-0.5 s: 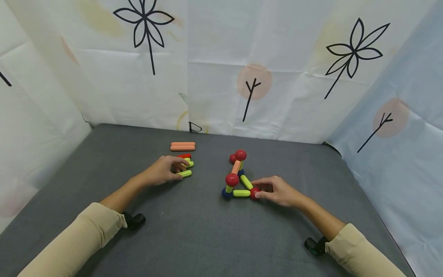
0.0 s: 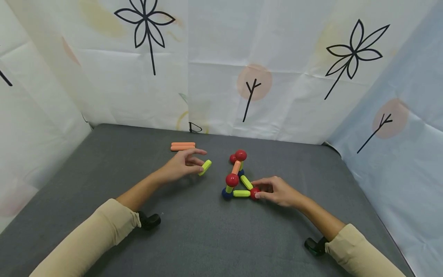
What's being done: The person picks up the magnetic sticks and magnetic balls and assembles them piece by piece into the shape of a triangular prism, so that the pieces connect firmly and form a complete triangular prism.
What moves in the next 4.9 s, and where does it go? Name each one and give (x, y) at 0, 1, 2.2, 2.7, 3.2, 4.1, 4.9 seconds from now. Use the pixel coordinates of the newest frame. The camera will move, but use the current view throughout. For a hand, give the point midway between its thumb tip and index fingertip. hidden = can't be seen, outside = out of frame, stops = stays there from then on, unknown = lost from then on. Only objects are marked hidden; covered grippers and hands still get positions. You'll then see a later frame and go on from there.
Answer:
short lime magnetic stick: (205, 168) (237, 166) (237, 166) (236, 165) (240, 160) stops
short lime magnetic stick: (188, 164) (188, 164) (188, 164) (188, 164) (188, 164) (188, 164) (194, 172)
left hand: (203, 162) (234, 160) (233, 175) (226, 182) (224, 172) (193, 160) (195, 167)
right hand: (253, 191) (253, 191) (253, 192) (250, 202) (252, 180) (249, 179) (249, 179)

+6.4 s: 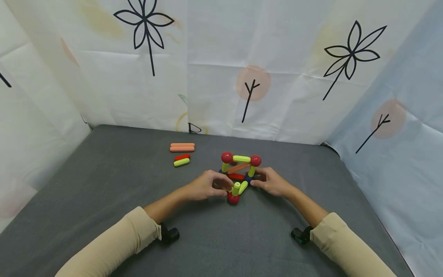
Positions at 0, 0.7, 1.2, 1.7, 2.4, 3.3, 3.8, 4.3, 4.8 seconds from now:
red magnetic ball: hidden hidden hidden (226, 145) (236, 168) (240, 180) stops
long peach magnetic stick: (182, 149) (182, 149) (182, 149) (182, 149) (182, 149) (182, 149) (182, 149) (184, 149) (184, 140)
left hand: (229, 190) (224, 158) (233, 158) (225, 144) (234, 169) (220, 165) (180, 144) (179, 148) (183, 139)

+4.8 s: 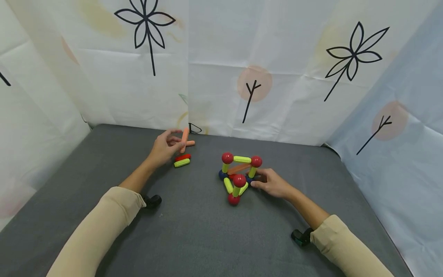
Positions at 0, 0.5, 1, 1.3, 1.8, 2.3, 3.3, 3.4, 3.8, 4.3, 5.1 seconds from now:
short lime magnetic stick: (182, 162) (182, 162) (182, 162) (182, 162) (182, 162) (182, 162) (183, 164) (188, 164) (211, 163) (231, 169) (233, 170)
long peach magnetic stick: (184, 140) (212, 166) (227, 176) (229, 176) (231, 178) stops
left hand: (183, 139) (209, 166) (225, 176) (227, 176) (229, 178) (218, 172) (183, 163) (186, 162) (208, 158) (227, 162) (226, 161)

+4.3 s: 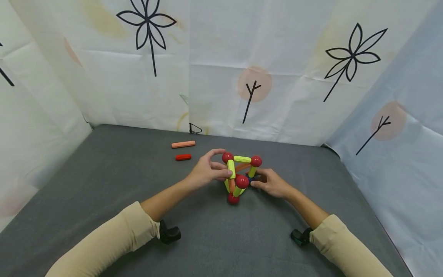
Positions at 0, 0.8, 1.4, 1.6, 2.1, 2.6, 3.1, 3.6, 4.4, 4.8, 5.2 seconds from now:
short lime magnetic stick: (237, 192) (237, 192) (233, 193) (230, 191) (224, 182) (223, 170) stops
short lime magnetic stick: (231, 168) (233, 169) (232, 169) (230, 167) (231, 161) (235, 153) stops
red magnetic ball: (242, 182) (242, 182) (236, 182) (232, 181) (224, 173) (224, 160) stops
long peach magnetic stick: (232, 185) (232, 185) (228, 176) (226, 173) (230, 167) (233, 163) stops
long peach magnetic stick: (183, 144) (183, 144) (183, 144) (183, 144) (183, 144) (183, 144) (183, 144) (184, 144) (195, 145) (203, 167) (224, 180)
left hand: (227, 162) (226, 161) (223, 181) (225, 183) (224, 177) (220, 168) (190, 142) (177, 141) (186, 145) (204, 171) (224, 181)
right hand: (248, 179) (248, 180) (248, 181) (248, 184) (249, 189) (247, 185) stops

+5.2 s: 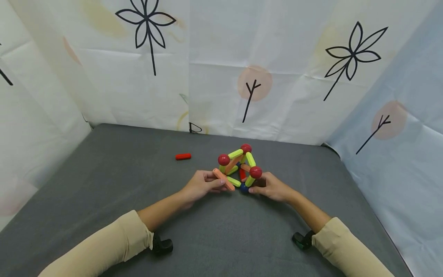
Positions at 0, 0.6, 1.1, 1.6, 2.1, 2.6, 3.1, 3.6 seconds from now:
long peach magnetic stick: (224, 179) (234, 177) stops
short red magnetic stick: (183, 156) (183, 156) (183, 156) (183, 156) (183, 156) (212, 143) (239, 165) (239, 167)
left hand: (224, 181) (234, 177) (234, 178) (204, 163) (181, 152) (208, 143) (236, 163) (238, 165)

